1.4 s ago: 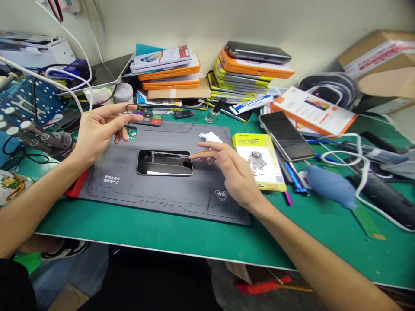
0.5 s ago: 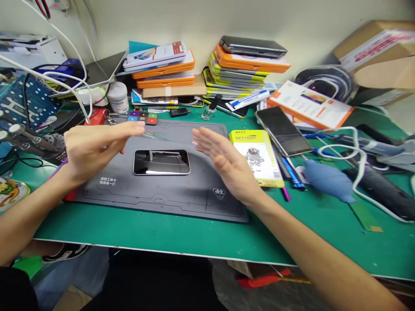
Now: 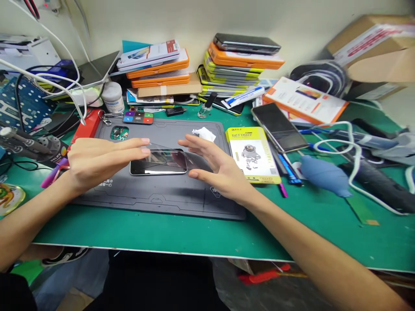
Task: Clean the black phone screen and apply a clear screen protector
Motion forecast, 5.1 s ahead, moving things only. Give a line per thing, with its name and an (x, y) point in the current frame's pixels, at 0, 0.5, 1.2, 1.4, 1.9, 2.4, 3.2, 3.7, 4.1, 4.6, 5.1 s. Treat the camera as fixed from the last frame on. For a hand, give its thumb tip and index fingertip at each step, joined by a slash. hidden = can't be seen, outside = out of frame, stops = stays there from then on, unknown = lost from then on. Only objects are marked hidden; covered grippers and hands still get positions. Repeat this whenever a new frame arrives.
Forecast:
clear screen protector: (162, 152) (164, 153) (159, 158) (160, 160) stops
left hand: (132, 151)/(150, 153) (137, 153)/(150, 152) (135, 138)/(142, 148) (136, 148)/(142, 152) (132, 179)/(143, 152) (137, 179)/(142, 152) (133, 174)/(143, 152) (135, 165)/(143, 153) stops
right hand: (184, 172)/(182, 135) (184, 171)/(186, 134) (173, 172)/(177, 138) (173, 172)/(175, 140) stops

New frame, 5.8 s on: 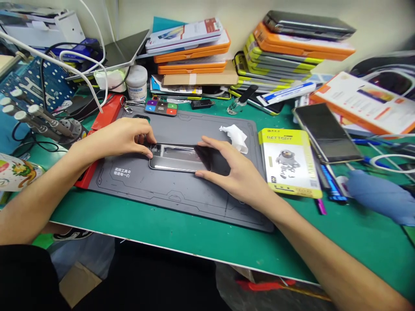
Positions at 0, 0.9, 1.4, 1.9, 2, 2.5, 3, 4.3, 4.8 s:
left hand: (159, 156)/(151, 147) (154, 173)/(151, 147) (155, 171)/(151, 145) (153, 169)/(152, 143) stops

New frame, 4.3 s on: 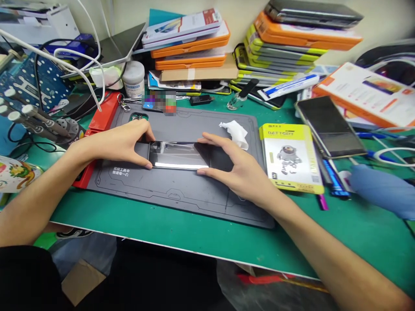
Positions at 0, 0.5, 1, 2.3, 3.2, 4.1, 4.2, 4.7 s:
right hand: (197, 169)/(200, 133) (197, 169)/(200, 133) (198, 170)/(202, 133) (197, 169)/(197, 137) (196, 170)/(191, 145) stops

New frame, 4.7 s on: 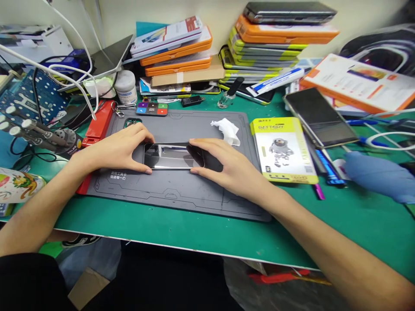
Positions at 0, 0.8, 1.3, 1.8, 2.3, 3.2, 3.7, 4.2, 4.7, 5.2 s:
white cleaning wipe: (227, 130) (229, 128) (207, 148) (205, 153) (206, 160) (206, 169) (190, 167) (190, 165) (190, 170) (176, 172)

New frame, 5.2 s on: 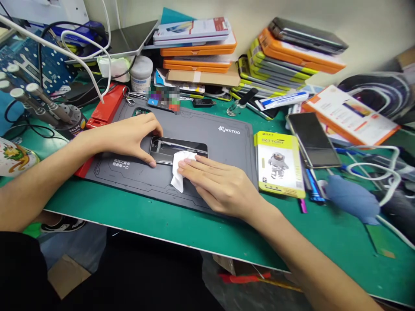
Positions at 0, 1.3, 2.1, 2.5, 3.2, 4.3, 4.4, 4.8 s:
white cleaning wipe: (181, 168) (171, 149) (192, 150) (155, 143) (208, 151) (251, 138) stops
left hand: (157, 166)/(160, 139) (151, 163)/(158, 138) (152, 163)/(158, 137) (153, 162)/(157, 136) (157, 161)/(160, 138) (159, 152)/(166, 137) (161, 144)/(164, 138) (163, 143)/(164, 144)
right hand: (196, 180)/(173, 172) (180, 159)/(165, 153) (202, 158)/(188, 150) (162, 151)/(153, 143) (217, 155)/(207, 152) (212, 159)/(203, 149) (210, 162)/(202, 156) (212, 165)/(202, 164)

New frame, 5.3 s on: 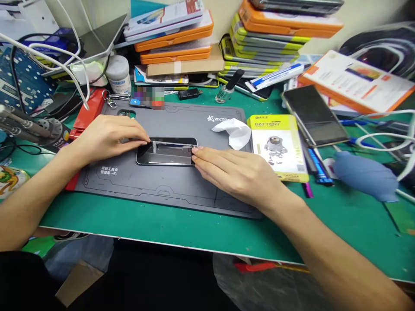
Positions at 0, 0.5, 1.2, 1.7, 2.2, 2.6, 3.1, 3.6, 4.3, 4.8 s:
left hand: (146, 144)/(149, 145) (147, 160)/(142, 149) (149, 169)/(142, 150) (150, 168)/(142, 148) (149, 167)/(144, 148) (148, 169)/(145, 148) (149, 169)/(143, 149) (149, 170)/(142, 149) (148, 169)/(143, 149) (150, 157)/(145, 146)
right hand: (203, 166)/(187, 163) (201, 164)/(191, 164) (200, 162)/(195, 162) (201, 162)/(195, 163) (199, 162)/(194, 160) (203, 165)/(190, 161) (202, 163)/(191, 160) (203, 163)/(191, 160) (204, 163)/(192, 160) (205, 157)/(192, 151)

